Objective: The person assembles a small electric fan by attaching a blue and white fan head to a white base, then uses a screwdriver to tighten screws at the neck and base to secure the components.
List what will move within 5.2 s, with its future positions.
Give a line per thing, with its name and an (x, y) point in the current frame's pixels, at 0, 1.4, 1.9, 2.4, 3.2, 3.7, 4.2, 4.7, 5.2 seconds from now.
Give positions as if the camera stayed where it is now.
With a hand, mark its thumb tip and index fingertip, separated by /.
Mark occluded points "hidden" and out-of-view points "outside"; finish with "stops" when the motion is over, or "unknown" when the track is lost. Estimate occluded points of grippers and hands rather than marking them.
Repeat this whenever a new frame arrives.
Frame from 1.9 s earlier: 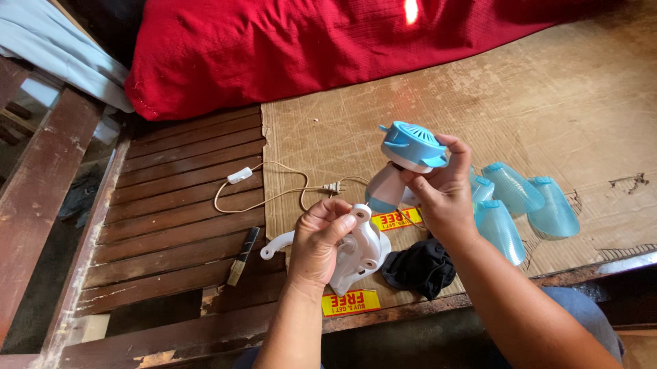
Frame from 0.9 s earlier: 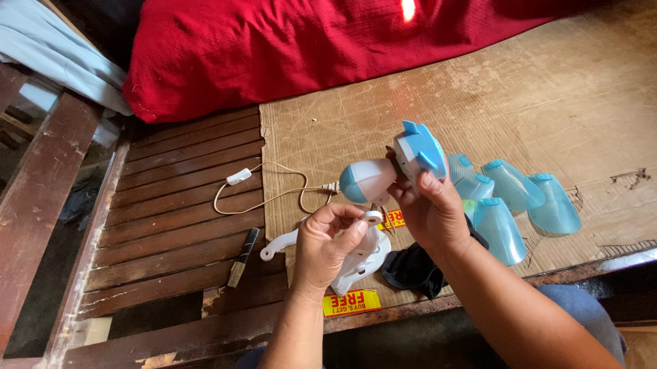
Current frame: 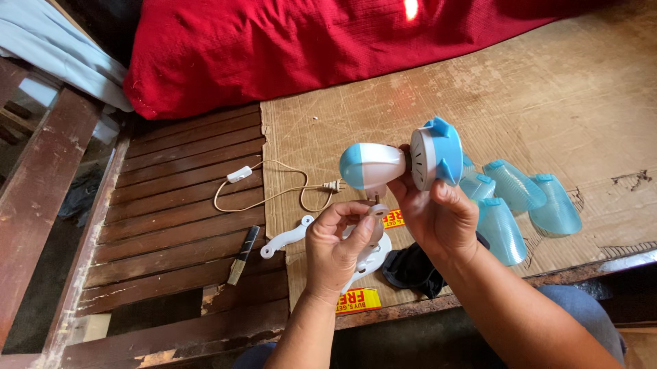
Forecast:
blue and white fan head: (401, 161) (393, 169) (389, 173) (376, 176) (368, 179) (367, 176) (367, 176) (374, 179) (377, 177)
white fan base with neck: (370, 252) (370, 250) (370, 250) (363, 250) (354, 254) (357, 254) (358, 253) (361, 257) (355, 254)
left hand: (372, 220)/(370, 212) (366, 212)/(352, 197) (367, 214)/(354, 197) (352, 214)/(346, 205) (342, 212)/(338, 202) (345, 212)/(338, 203) (345, 211)/(336, 203) (353, 214)/(344, 202) (348, 222)/(345, 202)
right hand: (439, 189)/(419, 144) (434, 185)/(412, 146) (431, 187)/(406, 152) (411, 197)/(397, 143) (378, 225)/(386, 142) (388, 191)/(376, 172) (372, 202)/(389, 193) (360, 215)/(346, 200) (363, 211)/(350, 203)

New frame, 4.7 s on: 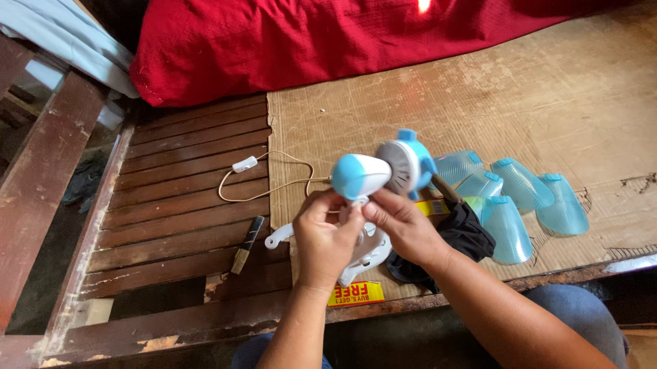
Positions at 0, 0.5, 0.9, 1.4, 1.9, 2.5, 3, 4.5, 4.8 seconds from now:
blue and white fan head: (383, 171) (386, 170) (402, 163) (394, 167) (397, 167) (399, 170) (400, 169) (410, 181) (411, 180)
white fan base with neck: (368, 249) (362, 246) (355, 246) stops
curved white neck bracket piece: (280, 235) (280, 235) (280, 235) (294, 226) (296, 224) (319, 202) (331, 207) (335, 209) (338, 215)
left hand: (361, 205)/(352, 193) (356, 213)/(354, 193) (331, 224)/(336, 212) (282, 223)/(285, 211) (283, 236)/(291, 226) (328, 225)/(333, 213) (342, 231)/(351, 212) (349, 233)/(358, 215) (348, 238)/(355, 222)
right hand: (367, 207)/(353, 192) (370, 203)/(357, 195) (386, 194)/(373, 187) (378, 200)/(365, 194) (381, 200)/(368, 194) (381, 202)/(369, 193) (383, 202)/(370, 193) (381, 213)/(371, 202) (382, 212)/(374, 200)

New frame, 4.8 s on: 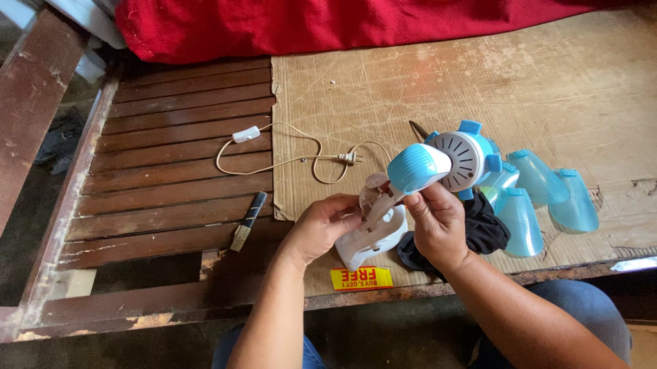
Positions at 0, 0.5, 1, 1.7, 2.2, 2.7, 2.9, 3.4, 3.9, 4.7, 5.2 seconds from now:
blue and white fan head: (441, 164) (443, 165) (443, 165) (442, 164) (445, 164) (440, 161) (437, 161) (424, 157) (419, 154) (415, 156) (413, 156)
white fan base with neck: (373, 233) (382, 229) (381, 231) (384, 231) (385, 228) (389, 229) (390, 227) (390, 227) (391, 227) (388, 224) (387, 222)
curved white neck bracket piece: (370, 196) (371, 200) (370, 201) (371, 200) (373, 199) (375, 198) stops
left hand: (363, 221)/(370, 204) (371, 230)/(365, 202) (371, 229)/(365, 202) (370, 234)/(364, 208) (369, 229)/(364, 204) (376, 229)/(367, 190) (376, 229)/(363, 182) (375, 227)/(361, 176) (377, 227)/(369, 179) (379, 232)/(378, 187) (380, 230)/(368, 183)
right hand: (406, 196)/(397, 183) (409, 197)/(399, 184) (410, 198)/(400, 184) (409, 197)/(399, 183) (409, 196)/(401, 185) (408, 197)/(398, 181) (408, 198)/(398, 180) (402, 198)/(388, 186) (408, 191)/(390, 175) (422, 193)/(394, 183) (424, 196)/(395, 182)

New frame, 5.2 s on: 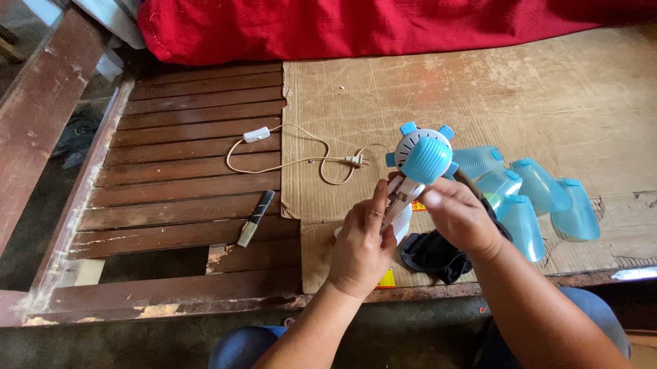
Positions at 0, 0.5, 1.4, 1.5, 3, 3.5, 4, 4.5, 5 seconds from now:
blue and white fan head: (424, 157) (434, 160) (437, 154) (438, 154) (435, 155) (431, 156) (426, 159) (418, 160) (420, 176)
white fan base with neck: (396, 220) (358, 215) (353, 223) (347, 224) (339, 227) (336, 235) (336, 238) (337, 240) (337, 248)
curved white neck bracket piece: (392, 193) (405, 194) (404, 190) (402, 191) (400, 189) (397, 196) (397, 197) (388, 196) (390, 200)
left hand: (388, 229)/(380, 181) (393, 233)/(404, 186) (387, 224)/(394, 178) (389, 221)/(392, 175) (403, 196)/(401, 186) (420, 210)/(397, 193) (421, 198)/(397, 167) (410, 197)/(395, 171) (408, 203)/(396, 177)
right hand: (433, 196)/(404, 182) (478, 158)/(413, 161) (474, 167)/(418, 158) (473, 168)/(418, 158) (467, 178)/(412, 158) (459, 177)/(407, 160) (459, 176)/(404, 168) (430, 180)/(394, 180) (405, 216)/(404, 158)

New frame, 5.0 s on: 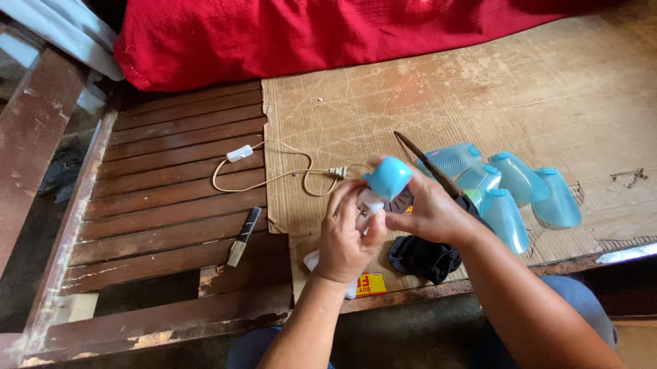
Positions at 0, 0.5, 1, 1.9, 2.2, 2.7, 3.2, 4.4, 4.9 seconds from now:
blue and white fan head: (392, 182) (398, 193) (401, 194) (415, 208) (416, 206) (424, 203) (437, 191) (415, 168) (410, 172)
white fan base with neck: (316, 261) (354, 277) (357, 273) (358, 232) (353, 233) (350, 241) (362, 234) (385, 230) (385, 231)
left hand: (381, 210)/(367, 186) (389, 217)/(377, 190) (390, 222)/(385, 193) (389, 235)/(378, 210) (391, 227)/(381, 202) (347, 236)/(360, 205) (360, 232)/(358, 200) (381, 234)/(363, 227) (378, 230)/(363, 224)
right hand: (381, 223)/(376, 166) (401, 221)/(380, 168) (400, 222)/(388, 173) (399, 229)/(398, 197) (400, 227)/(400, 194) (404, 225)/(406, 191) (414, 212)/(419, 176) (411, 201)/(389, 164) (408, 201)/(385, 165)

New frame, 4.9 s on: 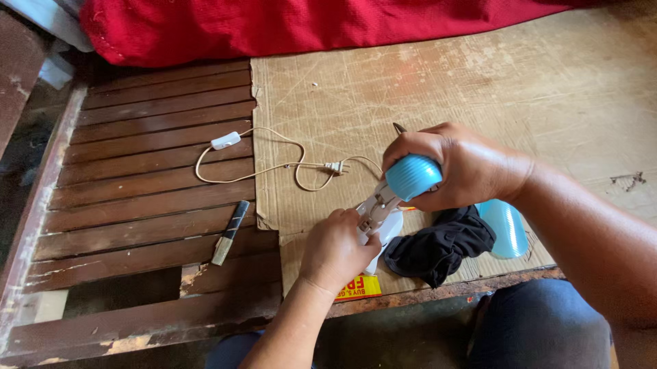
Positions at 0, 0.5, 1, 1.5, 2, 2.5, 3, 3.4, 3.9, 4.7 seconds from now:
blue and white fan head: (415, 176) (417, 177) (411, 176) (412, 184) (422, 177) (444, 173) (437, 180) (432, 185) (392, 185) (382, 160)
white fan base with neck: (381, 234) (378, 232) (391, 224) (394, 221) (391, 224) (400, 236) (397, 239) (393, 245) (385, 253) (391, 237)
curved white neck bracket piece: (370, 206) (368, 202) (376, 203) (381, 212) (391, 201) hidden hidden hidden hidden hidden
left hand: (374, 233)/(358, 225) (371, 231)/(352, 221) (407, 215)/(380, 178) (407, 210)/(389, 190) (405, 211)/(389, 191) (415, 225)/(400, 200) (418, 225)/(391, 200) (411, 226)/(389, 206) (393, 223)/(380, 201) (381, 213)/(377, 197)
right hand: (411, 207)/(388, 167) (413, 205)/(391, 167) (413, 208)/(386, 166) (416, 212)/(383, 172) (421, 207)/(417, 157) (434, 215)/(430, 192) (445, 219)/(461, 180) (449, 216)/(411, 192) (413, 236)/(391, 185) (385, 210)/(378, 185)

